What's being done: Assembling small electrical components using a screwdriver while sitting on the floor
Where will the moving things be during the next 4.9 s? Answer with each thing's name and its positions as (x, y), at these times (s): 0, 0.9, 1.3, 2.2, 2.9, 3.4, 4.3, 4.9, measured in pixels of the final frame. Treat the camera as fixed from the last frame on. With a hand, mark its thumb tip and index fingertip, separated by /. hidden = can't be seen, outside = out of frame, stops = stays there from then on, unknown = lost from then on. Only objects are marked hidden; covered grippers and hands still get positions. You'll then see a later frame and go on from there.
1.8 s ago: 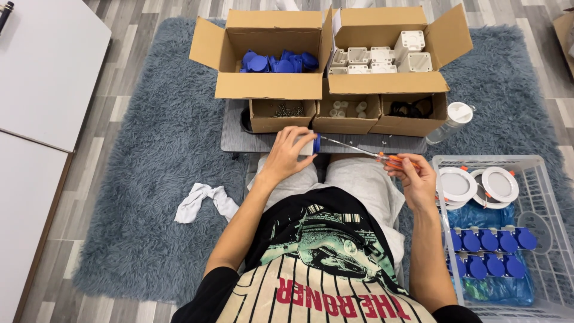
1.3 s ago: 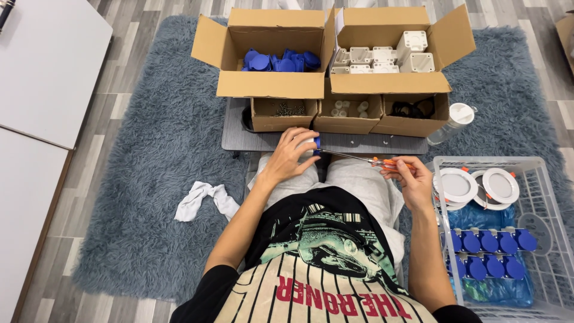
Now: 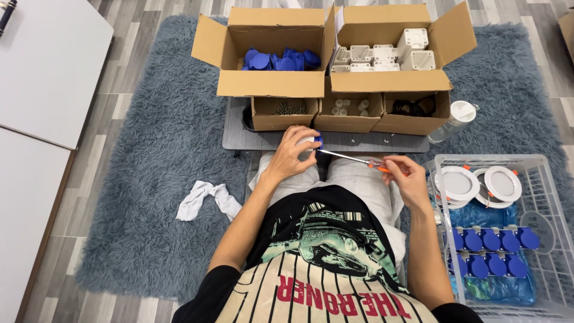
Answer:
orange-handled screwdriver: (363, 161) (363, 162) (368, 160) (359, 178) (326, 189) (327, 189) (337, 187) (339, 184)
blue flip-lid socket: (318, 143) (319, 142) (319, 142) (319, 142) (318, 140) (317, 140) (315, 167) (326, 183)
left hand: (315, 151)/(320, 146) (314, 152)/(319, 145) (320, 150)/(319, 146) (297, 123)/(300, 121) (314, 159)/(327, 136) (314, 155)/(324, 134) (323, 180)/(319, 162) (335, 196)/(329, 177)
right hand: (387, 161)/(385, 156) (386, 161)/(381, 161) (391, 165)/(389, 158) (382, 176)/(378, 170) (343, 196)/(341, 187) (344, 194)/(342, 185) (355, 192)/(350, 184) (338, 178)/(332, 170)

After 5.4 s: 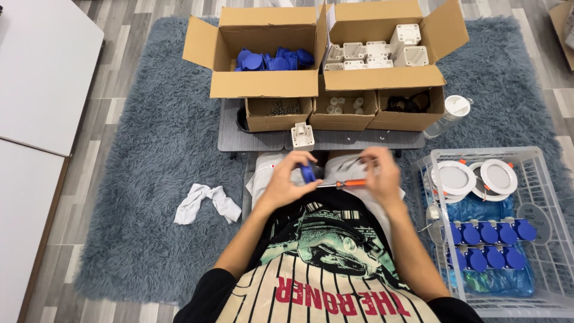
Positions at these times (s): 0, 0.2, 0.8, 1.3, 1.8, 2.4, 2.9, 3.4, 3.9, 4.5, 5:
orange-handled screwdriver: (334, 184) (334, 184) (330, 184) (334, 184) (328, 182) (323, 184) (313, 188) (311, 190) (309, 192) (309, 196) (306, 195)
blue flip-lid socket: (308, 173) (299, 172) (298, 170) (274, 162) (271, 167) (270, 170) (264, 169) (262, 170) (259, 166) (261, 172) (259, 172)
black rubber gasket: (371, 166) (424, 141) hidden hidden hidden hidden hidden hidden hidden hidden hidden
left hand: (320, 182)/(307, 166) (311, 183)/(295, 166) (292, 169)/(296, 158) (260, 153)/(278, 150) (280, 159)/(279, 158) (278, 159)/(278, 166) (273, 157)/(273, 167) (271, 157)/(272, 168) (267, 154)/(267, 163) (271, 160)/(271, 170) (265, 157)/(266, 170)
right hand: (366, 154)/(361, 154) (415, 124)/(409, 124) (345, 192)/(343, 182) (348, 193)/(345, 186) (342, 192)/(340, 184) (336, 196)/(335, 186) (326, 200)/(323, 189) (326, 203)/(322, 194) (323, 205)/(320, 195) (323, 207)/(317, 204) (319, 208)/(314, 200)

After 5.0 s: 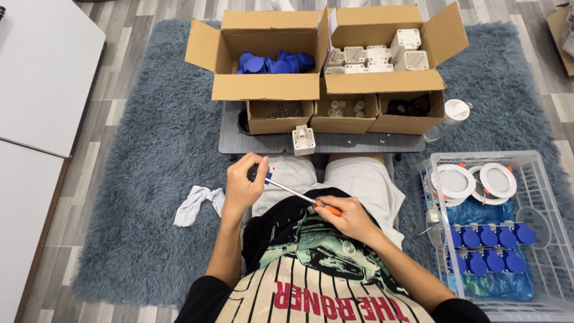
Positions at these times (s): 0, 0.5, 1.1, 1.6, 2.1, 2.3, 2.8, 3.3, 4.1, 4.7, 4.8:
orange-handled screwdriver: (306, 197) (301, 199) (305, 199) (303, 200) (302, 200) (305, 195) (318, 181) (360, 188) stops
blue flip-lid socket: (259, 174) (253, 172) (256, 171) (256, 172) (255, 170) (256, 170) (257, 158) (299, 175) (316, 194) stops
left hand: (266, 159)/(267, 172) (260, 156)/(261, 169) (267, 158)/(265, 168) (264, 156)/(265, 171) (263, 154)/(265, 169) (264, 157)/(265, 168) (276, 163)/(262, 147) (316, 183)/(307, 165) (307, 172)/(321, 179) stops
right hand: (319, 210)/(314, 203) (314, 211)/(308, 210) (320, 212)/(318, 202) (317, 212)/(312, 204) (319, 205)/(314, 214) (318, 205)/(313, 206) (335, 189)/(334, 181) (318, 194)/(320, 166) (307, 203)/(312, 175) stops

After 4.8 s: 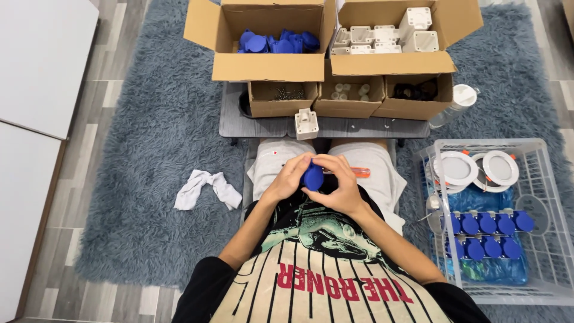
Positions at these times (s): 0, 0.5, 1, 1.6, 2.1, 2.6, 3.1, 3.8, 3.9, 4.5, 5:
blue flip-lid socket: (312, 176) (313, 176) (310, 177) (313, 171) (306, 159) (311, 162) stops
left hand: (307, 155)/(321, 164) (311, 159)/(323, 160) (301, 156)/(319, 168) (316, 170)/(319, 154) (315, 172)/(309, 148) (314, 176)/(310, 147) (311, 171)/(309, 150) (311, 170)/(311, 149) (308, 166)/(311, 151) (313, 179)/(314, 165) (311, 171)/(312, 149)
right hand: (303, 187)/(313, 158) (304, 184)/(315, 160) (312, 195)/(316, 169) (305, 182)/(319, 156) (321, 169)/(324, 148) (316, 171)/(319, 152) (316, 173)/(318, 151) (312, 174)/(316, 153) (311, 174)/(316, 153) (320, 169)/(319, 150) (312, 174)/(317, 154)

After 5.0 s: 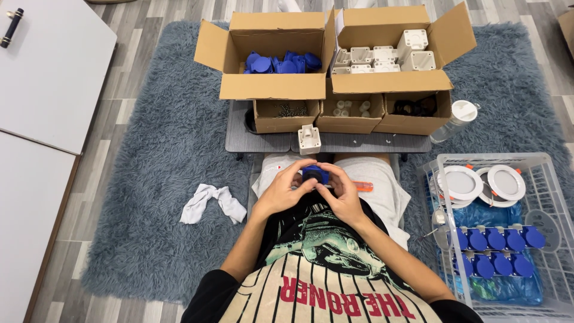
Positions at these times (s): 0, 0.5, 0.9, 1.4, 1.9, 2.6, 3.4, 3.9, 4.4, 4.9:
blue flip-lid socket: (314, 175) (313, 177) (315, 177) (317, 174) (314, 171) (317, 184) stops
left hand: (314, 182)/(315, 161) (315, 191)/(315, 176) (315, 192)/(316, 162) (314, 185)/(318, 167) (313, 184)/(314, 159) (305, 168)/(316, 167) (304, 168)/(318, 169) (306, 170)/(319, 165) (303, 171)/(324, 176) (307, 170)/(322, 167)
right hand: (315, 186)/(320, 166) (324, 181)/(321, 163) (317, 184)/(320, 165) (323, 179)/(321, 162) (318, 188)/(324, 160) (309, 198)/(320, 165) (312, 203)/(320, 173) (310, 202)/(319, 172) (341, 191)/(322, 183) (314, 206)/(319, 173)

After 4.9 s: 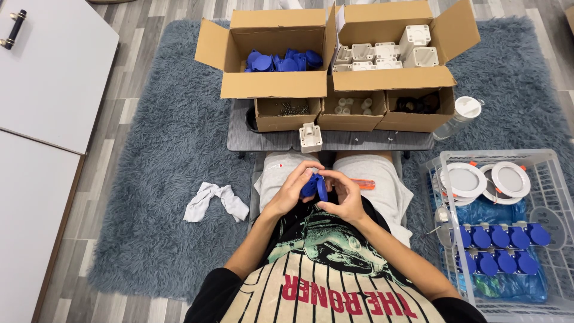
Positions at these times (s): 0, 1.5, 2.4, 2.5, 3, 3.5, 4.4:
blue flip-lid socket: (315, 187) (319, 182) (315, 176) (317, 175) (313, 176) (296, 174) (295, 45)
left hand: (308, 170)/(323, 166) (307, 170)/(319, 165) (319, 193)/(318, 164) (319, 192)/(318, 164) (316, 187)/(314, 163) (295, 167)/(303, 166) (281, 82)/(274, 63)
right hand: (316, 206)/(321, 173) (330, 194)/(328, 165) (320, 185)/(321, 166) (320, 185)/(323, 166) (315, 188)/(319, 168) (312, 190)/(316, 164) (313, 195)/(311, 175)

